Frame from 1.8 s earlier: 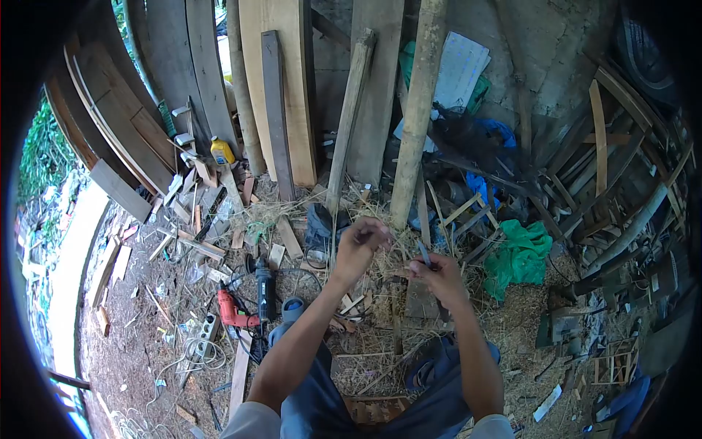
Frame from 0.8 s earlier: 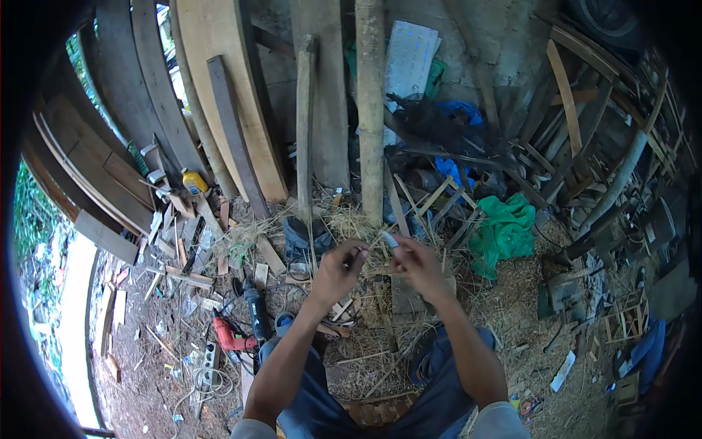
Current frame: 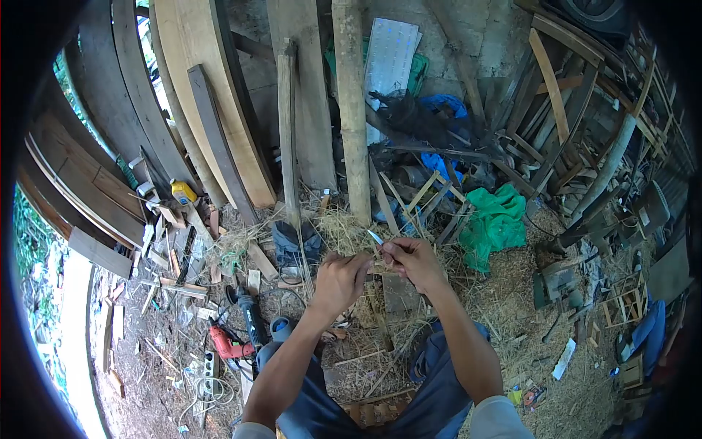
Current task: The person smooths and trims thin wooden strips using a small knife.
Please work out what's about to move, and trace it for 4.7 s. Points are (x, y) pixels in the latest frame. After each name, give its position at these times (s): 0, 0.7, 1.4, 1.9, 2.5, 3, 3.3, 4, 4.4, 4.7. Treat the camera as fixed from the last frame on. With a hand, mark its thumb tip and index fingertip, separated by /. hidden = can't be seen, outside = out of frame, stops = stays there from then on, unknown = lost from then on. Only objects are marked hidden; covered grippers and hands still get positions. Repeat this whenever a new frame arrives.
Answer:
small knife with dark handle: (393, 256) (390, 264) (437, 241) (404, 249) (393, 283) (380, 296) (382, 296) (419, 293) (404, 297) (397, 299)
thin wooden strip: (376, 259) (366, 261) (355, 257) (363, 251) (342, 246) (327, 259) (316, 259) (393, 265) (398, 274) (396, 284)
left hand: (366, 265)/(368, 262) (356, 270)/(356, 265) (325, 268)/(327, 268) (342, 261)/(346, 264) (349, 284)/(354, 276) (346, 282)/(345, 275) (350, 284)/(348, 282) (385, 268)/(384, 267) (389, 275)/(386, 272) (392, 276)/(390, 273)
right hand: (389, 244)/(383, 249) (381, 246)/(373, 248) (443, 216)/(432, 221) (405, 236)/(399, 224) (388, 280)/(381, 280) (371, 294)/(369, 289) (370, 299)/(373, 293) (408, 300)/(410, 295) (401, 301)/(405, 293) (397, 300)/(399, 302)

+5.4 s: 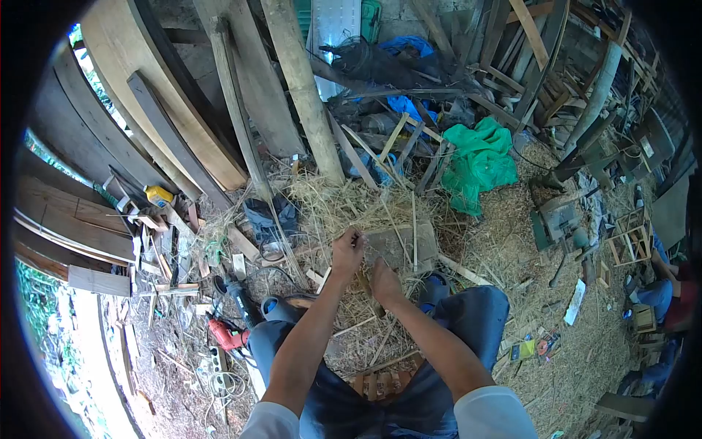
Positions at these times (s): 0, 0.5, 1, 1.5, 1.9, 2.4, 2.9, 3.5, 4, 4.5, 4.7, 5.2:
small knife with dark handle: (378, 260) (385, 267) (372, 238) (345, 243) (335, 241) (341, 246) (351, 250) (367, 229) (360, 225) (371, 214) (367, 219) (367, 208)
thin wooden strip: (370, 246) (372, 250) (310, 224) (264, 235) (269, 248) (250, 242) (268, 245) (275, 232) (295, 239) (334, 234) (331, 236) (334, 228)
left hand: (361, 237)/(359, 236) (363, 237)/(359, 235) (302, 210)/(300, 210) (293, 233)/(293, 229) (305, 238)/(303, 236) (279, 232)/(275, 227) (289, 239)/(283, 237) (294, 231)/(295, 228) (295, 238)/(300, 236) (331, 276)/(327, 271) (316, 261)/(310, 251) (320, 256)/(323, 255)
right hand: (377, 274)/(379, 270) (378, 277)/(380, 276) (365, 231)/(367, 238) (339, 232)/(332, 230) (333, 230)/(322, 229) (337, 233)/(327, 223) (342, 226)/(327, 218) (345, 213)/(344, 212) (335, 226)/(336, 219) (352, 211)/(352, 210) (348, 218)/(349, 216) (356, 203)/(350, 199)

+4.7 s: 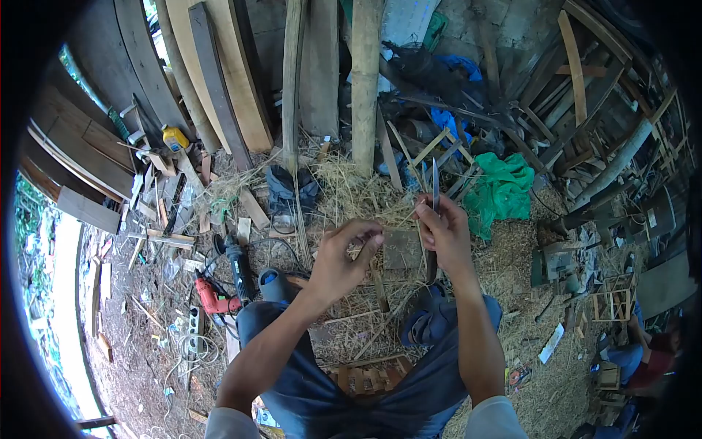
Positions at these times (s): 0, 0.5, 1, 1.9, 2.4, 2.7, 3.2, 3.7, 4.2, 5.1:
small knife with dark handle: (435, 212) (439, 202) (399, 231) (401, 230) (428, 215) (404, 223) (434, 213) (412, 220) (395, 230) (423, 211)
thin wooden strip: (399, 218) (402, 212) (385, 226) (383, 225) (376, 212) (380, 219) (380, 208) (388, 219) (379, 227) (379, 211)
left hand: (379, 239)/(375, 228) (380, 236)/(381, 235) (378, 231)/(377, 226) (366, 237)/(367, 230) (346, 233)/(346, 227) (357, 237)/(359, 230) (351, 231)/(348, 228) (367, 237)/(364, 232) (366, 238)/(365, 233) (349, 227)/(347, 221)
right hand: (420, 206)/(418, 205) (433, 194)/(422, 190) (396, 224)/(384, 223) (399, 220)/(388, 220) (425, 206)/(414, 199) (401, 208)/(387, 210) (434, 195)/(418, 198) (408, 204)/(393, 212) (389, 215)/(375, 223) (421, 201)/(410, 194)

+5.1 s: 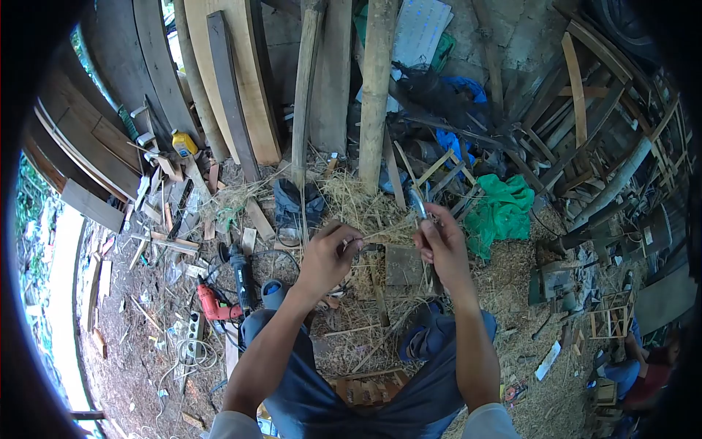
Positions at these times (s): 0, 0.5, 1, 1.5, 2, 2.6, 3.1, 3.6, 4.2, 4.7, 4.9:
small knife with dark handle: (428, 230) (411, 243) (398, 251) (427, 232) (400, 249) (435, 231) (399, 249) (419, 234) (431, 229) (440, 231) (409, 243)
thin wooden strip: (387, 229) (360, 222) (369, 225) (399, 232) (387, 245) (403, 232) (382, 246) (395, 240) (393, 231) (394, 228) (391, 241)
left hand: (358, 243)/(356, 237) (328, 214)/(320, 201) (359, 223)/(362, 219) (375, 253)/(375, 249) (376, 248)/(375, 243) (374, 251)/(375, 246) (370, 245)/(369, 244) (378, 249)/(376, 247) (367, 244)/(366, 243) (363, 238)/(361, 238) (376, 243)/(374, 242)
right hand: (427, 221)/(416, 214) (405, 236)/(396, 241) (397, 235)/(389, 240) (429, 219)/(415, 214) (396, 241)/(388, 240) (434, 218)/(425, 219) (395, 235)/(384, 226) (415, 227)/(407, 229) (430, 213)/(419, 213) (442, 221)/(432, 214) (406, 236)/(398, 225)

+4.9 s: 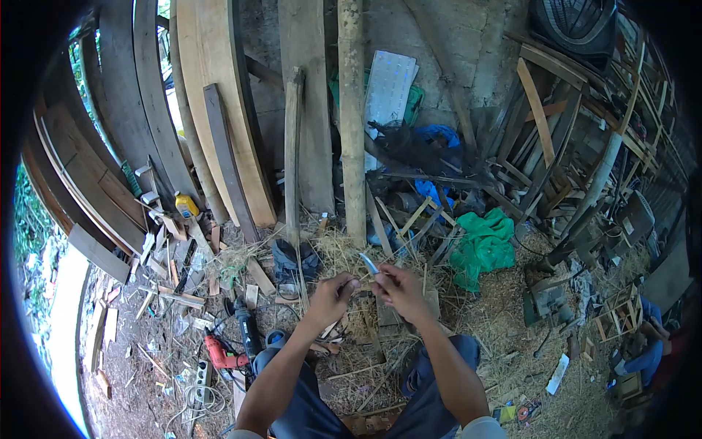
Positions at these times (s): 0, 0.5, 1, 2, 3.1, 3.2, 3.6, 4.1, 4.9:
small knife with dark handle: (383, 281) (418, 266) (382, 285) (373, 304) (406, 285) (407, 288) (427, 269) (390, 297) (383, 305)
thin wooden strip: (367, 281) (367, 272) (319, 251) (310, 265) (368, 288) (374, 284) (385, 276) (377, 290) (367, 310)
left hand: (355, 283)/(354, 283) (343, 283)/(343, 283) (325, 268)/(326, 265) (311, 271)/(310, 266) (346, 305)/(350, 294) (355, 278)/(360, 269) (358, 281)/(357, 278) (367, 293)/(368, 287) (361, 317)/(364, 319)
right hand: (379, 275)/(373, 268) (417, 253)/(407, 251) (371, 278)/(368, 278) (358, 306)/(359, 302) (394, 286)/(397, 286) (395, 290)/(397, 289) (423, 265)/(414, 265) (386, 286)/(376, 283) (377, 301)/(374, 302)

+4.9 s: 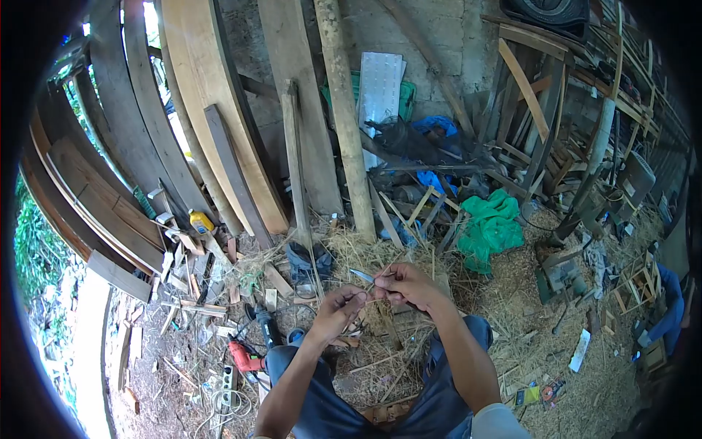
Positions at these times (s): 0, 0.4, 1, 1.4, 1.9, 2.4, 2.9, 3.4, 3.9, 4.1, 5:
small knife with dark handle: (384, 284) (406, 260) (380, 275) (411, 253) (418, 245) (384, 266) (378, 280) (378, 273) (376, 281) (370, 282) (377, 276)
thin wooden strip: (370, 290) (379, 277) (366, 279) (366, 264) (373, 268) (358, 278) (318, 272) (315, 256) (354, 280) (359, 285) (361, 285)
left hand: (364, 296)/(368, 298) (365, 294)/(368, 296) (359, 288)/(361, 289) (349, 287)/(351, 288) (352, 294)/(355, 295) (340, 288)/(340, 285) (279, 262)/(282, 259) (322, 272)/(320, 262) (349, 288)/(349, 278) (356, 295)/(356, 285) (349, 291)/(349, 286)
right hand: (378, 280)/(376, 282) (402, 257)/(401, 258) (377, 273)/(370, 273) (413, 245)/(406, 245) (414, 237)/(408, 240) (378, 273)/(384, 270) (365, 283)/(372, 287) (373, 270)/(365, 268) (368, 276)/(363, 263) (366, 278)/(360, 269) (373, 273)/(363, 271)

